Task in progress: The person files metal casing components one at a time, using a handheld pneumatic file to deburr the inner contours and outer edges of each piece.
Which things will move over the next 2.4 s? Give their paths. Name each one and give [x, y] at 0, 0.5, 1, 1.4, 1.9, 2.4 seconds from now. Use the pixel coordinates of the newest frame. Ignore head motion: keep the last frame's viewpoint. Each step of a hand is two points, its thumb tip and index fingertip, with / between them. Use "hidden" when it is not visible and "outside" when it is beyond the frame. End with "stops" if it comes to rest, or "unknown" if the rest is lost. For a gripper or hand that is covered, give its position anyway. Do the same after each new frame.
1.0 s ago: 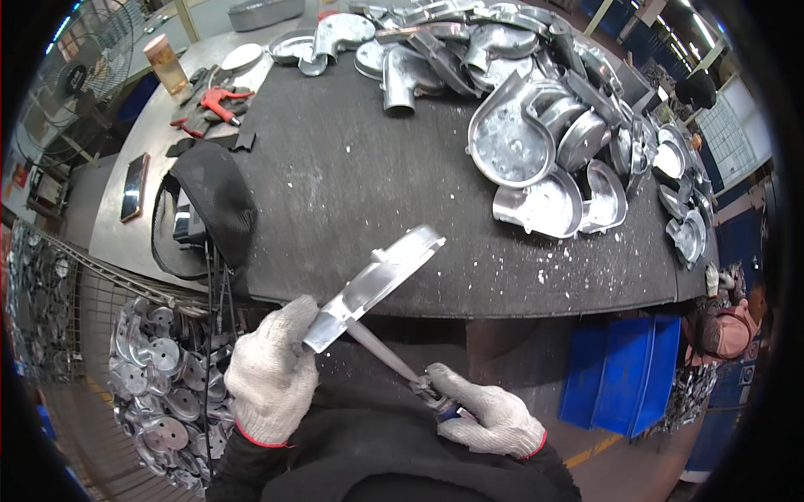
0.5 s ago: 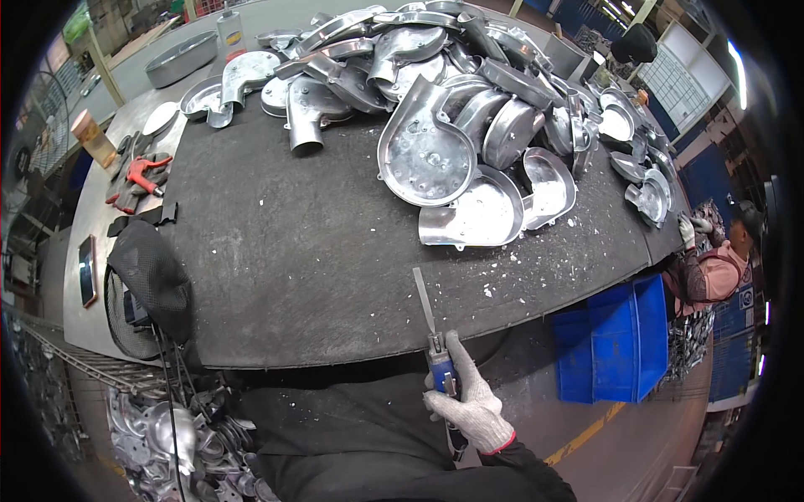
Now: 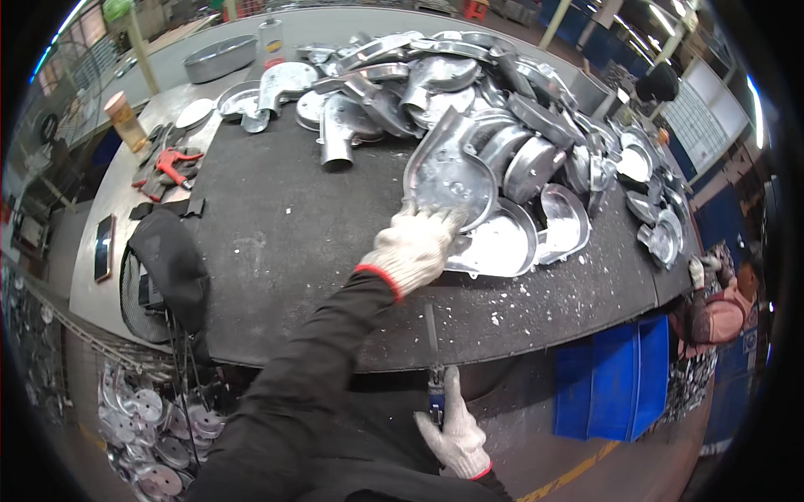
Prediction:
silver metal casing: [448, 179] [452, 172] [367, 284] [324, 327] [310, 318] [314, 324]
blue-handled pneumatic file: [436, 387] [446, 393] [445, 403] [450, 413] [442, 424] [447, 426]
left hand: [456, 243]/[455, 212] [503, 235]/[484, 208] [359, 350]/[364, 343] [318, 397]/[317, 370] [318, 386]/[294, 355] [314, 388]/[295, 361]
right hand: [417, 416]/[454, 367] [428, 421]/[467, 372] [427, 431]/[464, 378] [458, 447]/[471, 391] [449, 445]/[455, 404] [453, 448]/[458, 406]

